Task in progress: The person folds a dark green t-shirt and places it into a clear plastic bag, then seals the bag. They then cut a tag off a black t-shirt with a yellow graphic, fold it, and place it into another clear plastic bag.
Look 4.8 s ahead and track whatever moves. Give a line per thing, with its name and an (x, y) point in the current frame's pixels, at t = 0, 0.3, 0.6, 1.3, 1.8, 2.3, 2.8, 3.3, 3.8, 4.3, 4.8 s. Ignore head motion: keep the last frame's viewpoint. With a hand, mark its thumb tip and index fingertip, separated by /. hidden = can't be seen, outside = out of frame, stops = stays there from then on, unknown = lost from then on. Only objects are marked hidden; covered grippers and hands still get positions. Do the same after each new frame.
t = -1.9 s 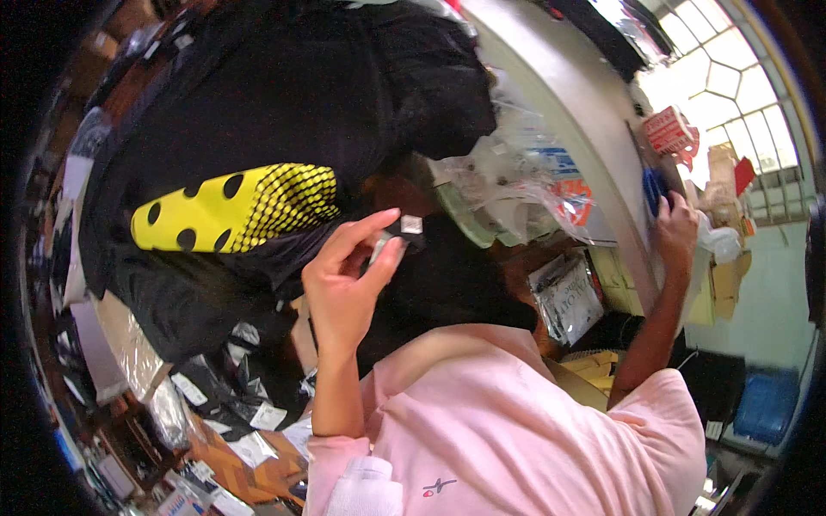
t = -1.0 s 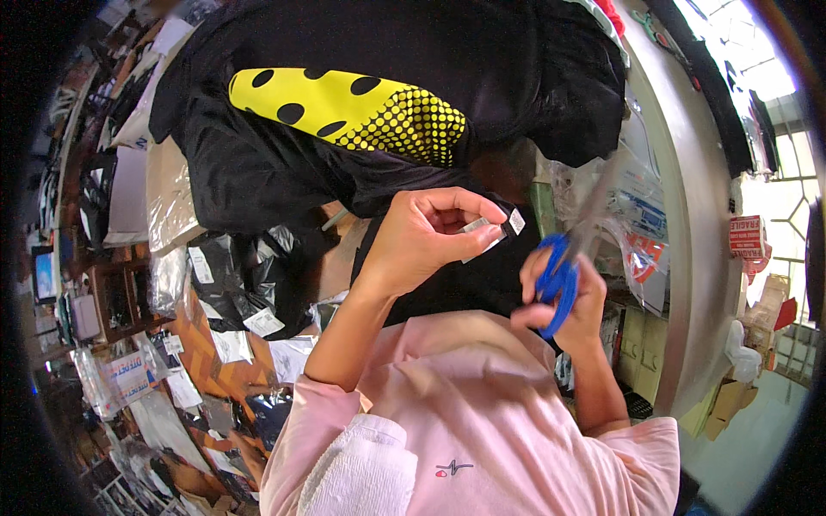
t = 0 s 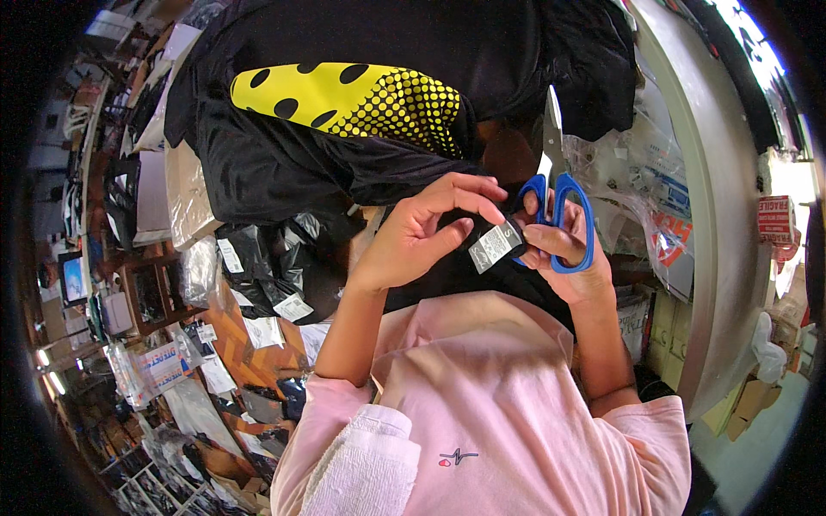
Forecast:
blue-handled scissors: (556, 183) (562, 187) (582, 193) (555, 197) (546, 197) (541, 192) (535, 188) (528, 193) (564, 296) (546, 306) (544, 302)
small white clothing tag: (493, 246) (499, 241) (507, 236) (492, 249) (465, 240) (474, 260) (476, 260) (470, 253) (473, 243) (469, 240) (470, 250)
left hand: (475, 231)/(494, 222) (492, 243)/(501, 220) (494, 235)/(501, 213) (481, 245)/(485, 230) (482, 245)/(477, 226) (479, 248)/(480, 233) (480, 257)/(484, 237) (475, 251)/(480, 227) (476, 236)/(478, 214) (473, 231)/(474, 207) (475, 246)/(474, 216)
right hand: (530, 233)/(532, 207) (527, 230)/(539, 212) (528, 233)/(549, 217) (511, 246)/(529, 227) (495, 252)/(515, 225) (502, 243)/(517, 221) (504, 243)/(511, 216) (496, 243)/(508, 223) (565, 342)/(562, 321) (542, 346)/(551, 334) (541, 339)/(553, 331)

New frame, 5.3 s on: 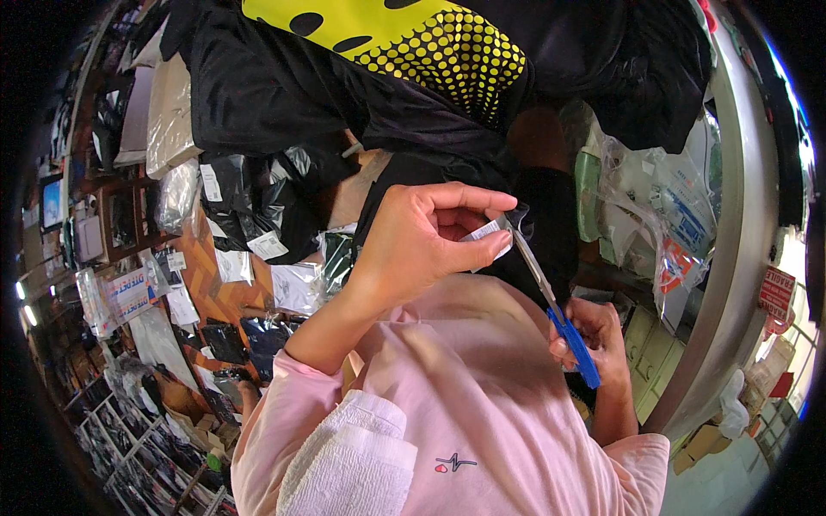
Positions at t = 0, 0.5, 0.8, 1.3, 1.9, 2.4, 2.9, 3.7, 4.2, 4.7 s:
small white clothing tag: (488, 237) (486, 240) (487, 241) (492, 247) (498, 254) (497, 259) (497, 258) (503, 267) stops
left hand: (502, 247)/(504, 206) (502, 247)/(504, 208) (496, 243)/(501, 221) (504, 249)/(508, 217) (511, 271)/(516, 206) (512, 275)/(516, 186) (512, 277)/(511, 171) (515, 285)/(512, 170) (515, 284)/(505, 164) (519, 284)/(502, 156)
right hand: (544, 343)/(570, 341) (542, 342)/(572, 341) (542, 341)/(564, 341) (553, 352)/(556, 346) (544, 353)/(570, 343) (545, 350)/(576, 338) (546, 351)/(576, 345) (550, 361)/(563, 344) (549, 361)/(559, 345) (539, 356)/(566, 345)

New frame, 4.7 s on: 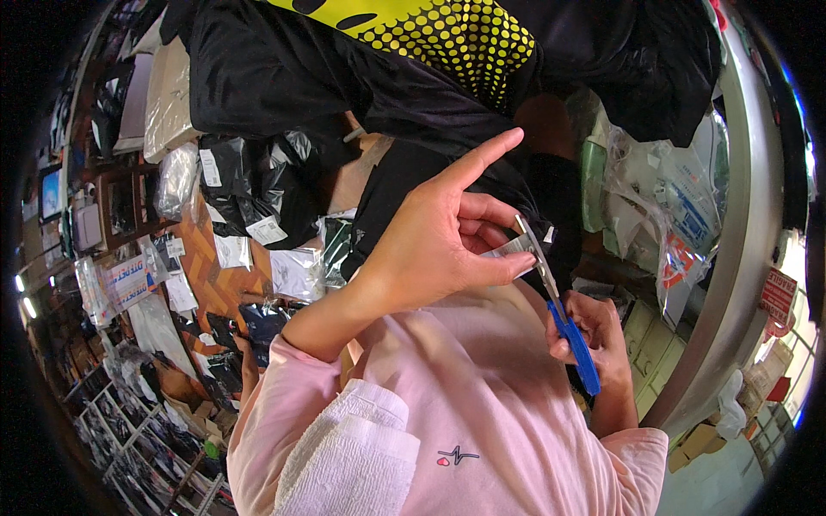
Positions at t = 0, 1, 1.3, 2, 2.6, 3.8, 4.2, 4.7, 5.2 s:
blue-handled scissors: (558, 303) (752, 373) (737, 349) stops
black t-shirt with yellow graphic: (398, 54) (361, 57) (361, 57) (361, 57) (376, 51) (434, 31) (424, 35) outside hidden
left hand: (525, 270)/(509, 139) (633, 217)/(640, 210) (619, 193)/(646, 174) (295, 71)/(310, 59) outside (153, 42)/(153, 29) (134, 34)/(137, 26) unknown
right hand: (542, 346)/(568, 336) (731, 372)/(741, 348) (731, 356)/(733, 355) (545, 200)/(564, 171) (489, 151)/(521, 114) outside (391, 154)/(407, 130) unknown

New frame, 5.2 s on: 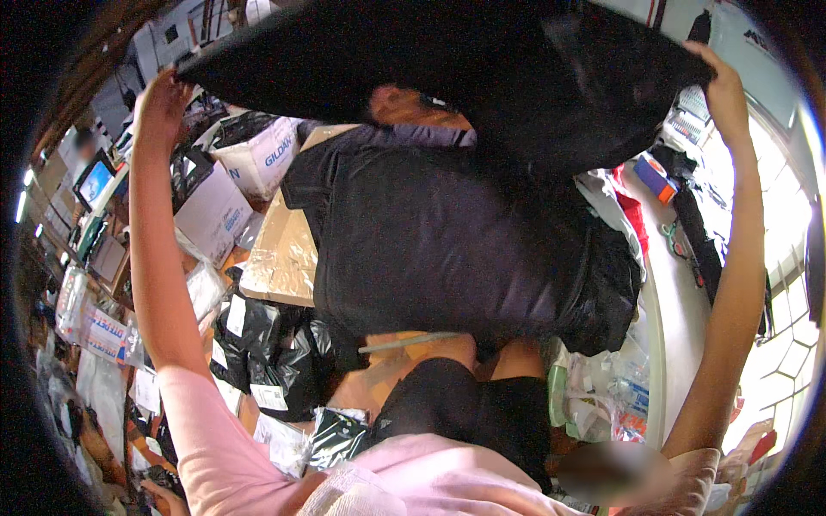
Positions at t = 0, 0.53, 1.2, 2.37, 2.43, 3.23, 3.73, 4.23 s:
black t-shirt with yellow graphic: (452, 58) (425, 248) (398, 260) (386, 284) (383, 285) (432, 58) (414, 212) (411, 225)
left hand: (171, 68)/(183, 64) (309, 224)/(282, 207) (232, 238)/(231, 236) (159, 272)/(167, 264) (144, 269)/(155, 260) (216, 56)/(221, 48) (233, 238)/(239, 233) (230, 270)/(235, 260)
right hand: (704, 73)/(684, 41) (545, 235)/(545, 216) (529, 228)/(535, 199) (588, 205)/(579, 184) (619, 198)/(608, 176) (637, 36)/(629, 30) (603, 243)/(600, 235) (579, 272)/(581, 260)

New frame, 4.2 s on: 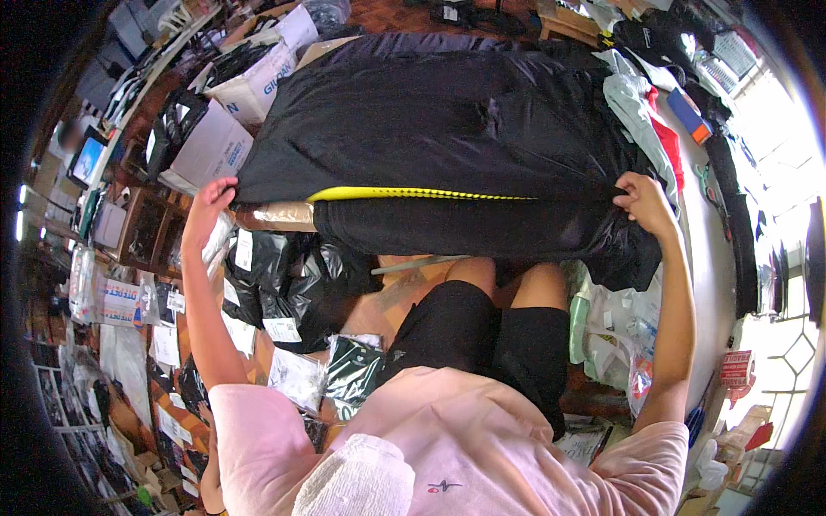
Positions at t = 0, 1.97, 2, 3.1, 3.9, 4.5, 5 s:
black t-shirt with yellow graphic: (432, 135) (429, 146) (431, 145) (445, 157) (397, 163) (404, 156) (431, 157)
left hand: (233, 196)/(238, 185) (280, 95)/(273, 89) (279, 93)/(272, 87) (283, 128)/(276, 119) (255, 188)/(241, 192) (238, 174)/(237, 163) (306, 124)/(311, 78)
right hand: (616, 201)/(618, 189) (550, 65)/(556, 65) (553, 62)/(558, 62) (592, 105)/(601, 119) (566, 166)/(565, 160) (460, 123)/(465, 93) (373, 142)/(379, 113)

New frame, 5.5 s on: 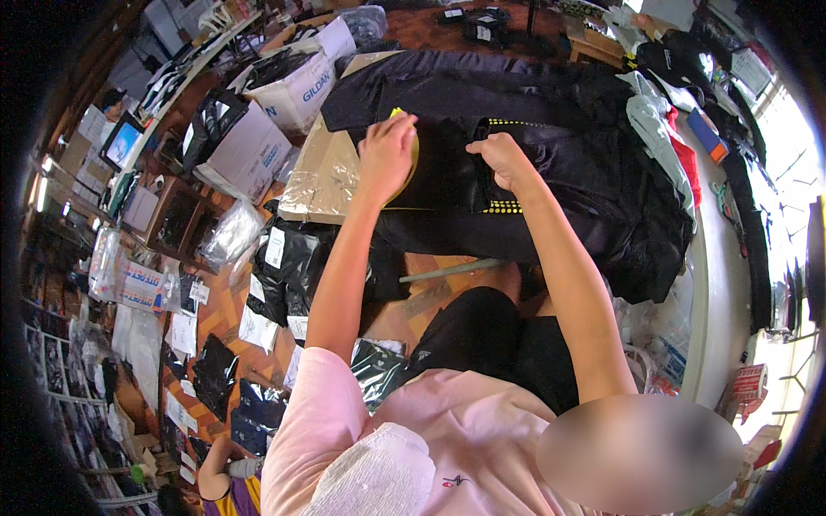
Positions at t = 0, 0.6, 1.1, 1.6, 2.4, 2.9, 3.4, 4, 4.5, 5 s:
black t-shirt with yellow graphic: (503, 165) (500, 175) (495, 172) (481, 155) (533, 170) (522, 114) (519, 154) (519, 184) stops
left hand: (418, 133)/(418, 120) (409, 125)/(397, 125) (405, 156)/(384, 135) (424, 102)/(429, 101) (491, 131)/(457, 111) (481, 74)/(475, 62) (467, 198)/(475, 189) (493, 167)/(469, 136) (485, 216)/(490, 185) (487, 163)/(480, 140)
right hand: (465, 139)/(469, 147) (483, 143)/(495, 146) (467, 151)/(481, 128) (448, 104)/(438, 115) (591, 153)/(594, 129) (591, 90)/(580, 77) (591, 197)/(586, 186) (561, 133)/(572, 137) (594, 209)/(603, 206) (565, 145)/(565, 127)

